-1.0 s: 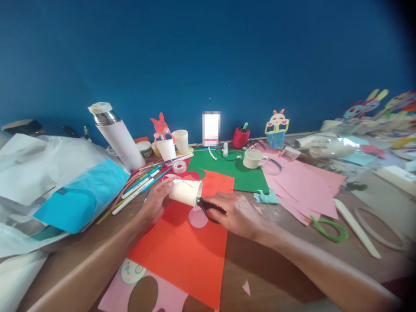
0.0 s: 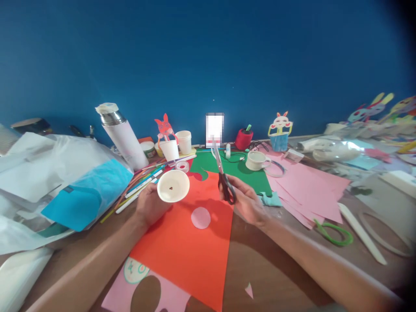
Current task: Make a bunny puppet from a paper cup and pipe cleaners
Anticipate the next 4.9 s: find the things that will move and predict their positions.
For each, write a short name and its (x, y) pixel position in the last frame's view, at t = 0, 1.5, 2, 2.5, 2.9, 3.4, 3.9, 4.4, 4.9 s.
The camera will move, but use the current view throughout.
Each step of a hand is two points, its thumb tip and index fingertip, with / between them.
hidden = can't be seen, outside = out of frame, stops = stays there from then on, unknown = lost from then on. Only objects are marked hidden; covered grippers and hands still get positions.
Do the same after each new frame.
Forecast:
white paper cup with a hole in its base: (174, 186) (181, 194) (182, 191) (183, 190) (184, 189) (178, 182) (177, 180) (181, 183) (187, 187)
black-handled scissors: (223, 178) (213, 188) (214, 191) (221, 194) (217, 202) (214, 204) (213, 206) (209, 207) (206, 204)
left hand: (163, 184)/(172, 179) (179, 198)/(185, 184) (178, 195)/(176, 172) (181, 197)/(178, 179) (181, 198)/(178, 184) (174, 189)/(176, 188) (174, 190)/(175, 188) (177, 191)/(179, 187) (184, 196)/(187, 194)
right hand: (230, 187)/(220, 178) (218, 194)/(214, 194) (220, 193)/(218, 199) (220, 197)/(222, 201) (215, 203)/(221, 210) (213, 207)/(220, 214) (214, 207)/(214, 212) (220, 223)/(209, 215) (206, 215)/(205, 208)

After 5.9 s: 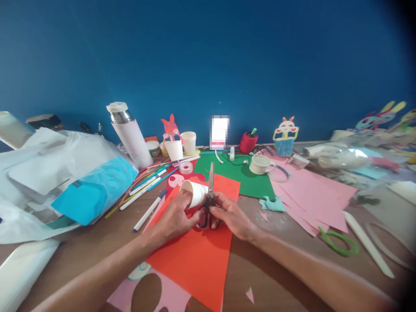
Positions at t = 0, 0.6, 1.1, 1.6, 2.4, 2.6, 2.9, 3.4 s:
white paper cup with a hole in its base: hidden (193, 194) (194, 196) (195, 197) (195, 194) (190, 186) (187, 184) (187, 186)
black-handled scissors: (210, 197) (209, 197) (209, 198) (208, 198) (213, 196) (221, 199) (223, 196) (225, 198)
right hand: (210, 208)/(207, 199) (211, 211)/(207, 197) (212, 212)/(208, 197) (212, 210)/(207, 197) (216, 203)/(212, 187) (220, 197)/(215, 181) (224, 200)/(213, 183) (222, 200)/(208, 191)

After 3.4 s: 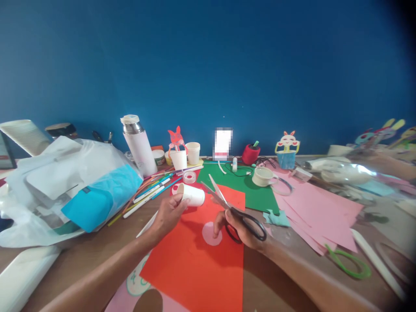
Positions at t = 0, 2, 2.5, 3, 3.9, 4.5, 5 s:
black-handled scissors: (229, 209) (232, 221) (231, 228) (227, 237) (230, 226) (231, 220) (232, 216)
left hand: (189, 200)/(192, 203) (198, 207)/(197, 217) (196, 210)/(194, 220) (195, 212)/(197, 222) (194, 211)/(195, 222) (196, 210)/(196, 219) (198, 213)/(204, 211)
right hand: (227, 211)/(212, 201) (221, 220)/(217, 230) (221, 227)/(209, 216) (221, 231)/(207, 219) unknown

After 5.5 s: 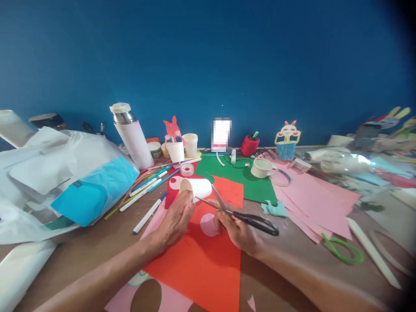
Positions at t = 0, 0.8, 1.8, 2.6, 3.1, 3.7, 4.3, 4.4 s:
white paper cup with a hole in its base: (196, 189) (201, 185) (196, 181) (191, 192) (193, 200) (189, 207) (193, 195) (201, 192)
black-handled scissors: (231, 213) (228, 225) (232, 215) (239, 222) (236, 226) (238, 217) (238, 201) (240, 201)
left hand: (195, 205)/(200, 205) (195, 200)/(199, 192) (191, 195)/(193, 195) (197, 202)/(198, 195) (180, 188)/(198, 191) (190, 208)/(197, 198) (192, 208)/(190, 178) (188, 205)/(190, 180)
right hand: (218, 211)/(219, 229) (220, 221)/(208, 205) (220, 212)/(218, 222) (223, 215)/(212, 205) (227, 214)/(216, 202) (225, 214)/(214, 205) (232, 198)/(226, 216) (231, 200)/(223, 213)

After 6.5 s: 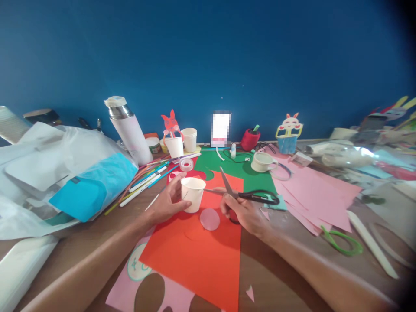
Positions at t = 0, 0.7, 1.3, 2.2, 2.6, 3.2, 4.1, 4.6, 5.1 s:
white paper cup with a hole in its base: (192, 194) (190, 198) (193, 199) (196, 192) (190, 188) (185, 187) (190, 191) (194, 191) (201, 198)
black-handled scissors: (235, 197) (237, 199) (234, 199) (240, 223) (234, 201) (233, 197) (241, 194) (235, 204) (236, 205)
left hand: (193, 202)/(188, 174) (187, 194)/(188, 185) (182, 197)/(185, 199) (191, 196)/(196, 182) (195, 199)/(186, 175) (193, 197)/(178, 176) (192, 198)/(182, 175) (186, 188)/(192, 180) (196, 206)/(200, 191)
right hand: (225, 195)/(220, 211) (224, 199)/(222, 214) (222, 201)/(224, 220) (226, 219)/(212, 208) (222, 202)/(221, 219) (226, 194)/(221, 218) (229, 192)/(223, 183) (220, 203)/(220, 187) (219, 206)/(220, 187)

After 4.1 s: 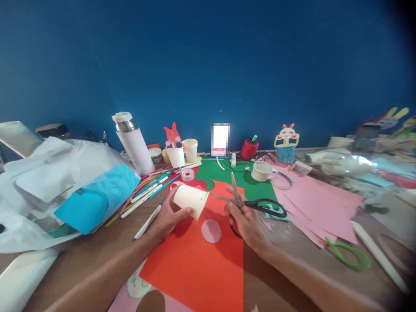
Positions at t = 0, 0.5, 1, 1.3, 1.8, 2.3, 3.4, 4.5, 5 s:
white paper cup with a hole in its base: (191, 201) (195, 202) (202, 208) (206, 217) (193, 211) (198, 207) (207, 206) (194, 195) (196, 196)
black-handled scissors: (242, 205) (236, 215) (237, 216) (235, 217) (238, 213) (238, 214) (230, 218) (231, 231) (231, 231)
left hand: (193, 208)/(184, 185) (188, 198)/(193, 191) (198, 216)/(201, 201) (208, 230)/(210, 203) (196, 208)/(199, 197) (200, 225)/(196, 191) (207, 223)/(212, 223) (189, 202)/(196, 200) (191, 202)/(197, 203)
right hand: (230, 202)/(224, 193) (221, 214)/(220, 197) (221, 216)/(220, 197) (220, 216)/(217, 202) (227, 207)/(220, 196) (222, 213)/(222, 194) (216, 220)/(219, 197) (218, 225)/(209, 212) (217, 226)/(209, 211)

